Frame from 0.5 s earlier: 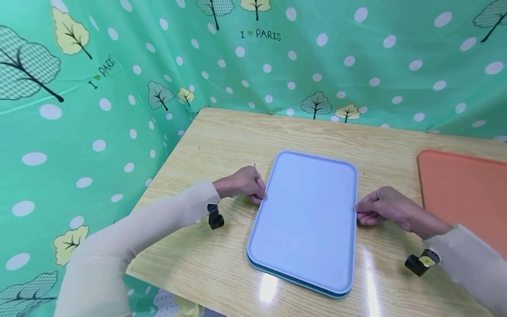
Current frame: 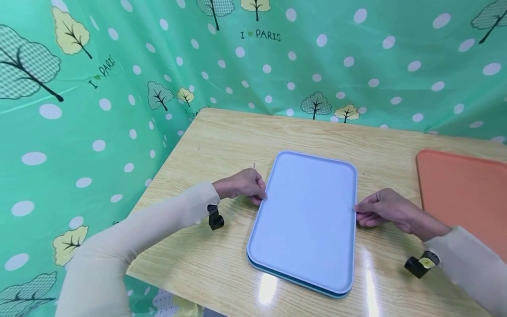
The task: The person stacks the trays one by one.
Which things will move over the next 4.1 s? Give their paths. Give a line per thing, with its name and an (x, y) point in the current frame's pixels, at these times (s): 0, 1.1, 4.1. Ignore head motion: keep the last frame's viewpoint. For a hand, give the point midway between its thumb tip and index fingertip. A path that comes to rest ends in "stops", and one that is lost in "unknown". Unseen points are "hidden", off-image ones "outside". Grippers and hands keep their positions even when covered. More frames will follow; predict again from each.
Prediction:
orange plastic tray: (473, 203) (473, 203) (485, 208)
left hand: (262, 198) (266, 186) (421, 188)
right hand: (352, 213) (371, 204) unknown

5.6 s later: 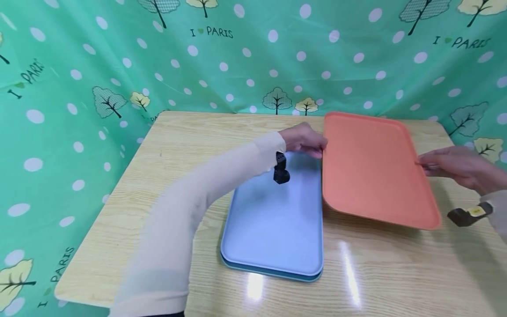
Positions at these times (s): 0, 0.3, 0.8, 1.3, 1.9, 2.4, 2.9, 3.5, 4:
orange plastic tray: (375, 166) (351, 165) (310, 169) (286, 175) (274, 183) (276, 186) (275, 191) (274, 201) (274, 209)
left hand: (324, 150) (301, 150) (264, 153) (241, 162) (231, 171) (233, 174) (231, 177) (229, 187) (228, 194)
right hand: (416, 161) (393, 158) (351, 162) (325, 165) (313, 175) (316, 179) (316, 183) (316, 195) (316, 203)

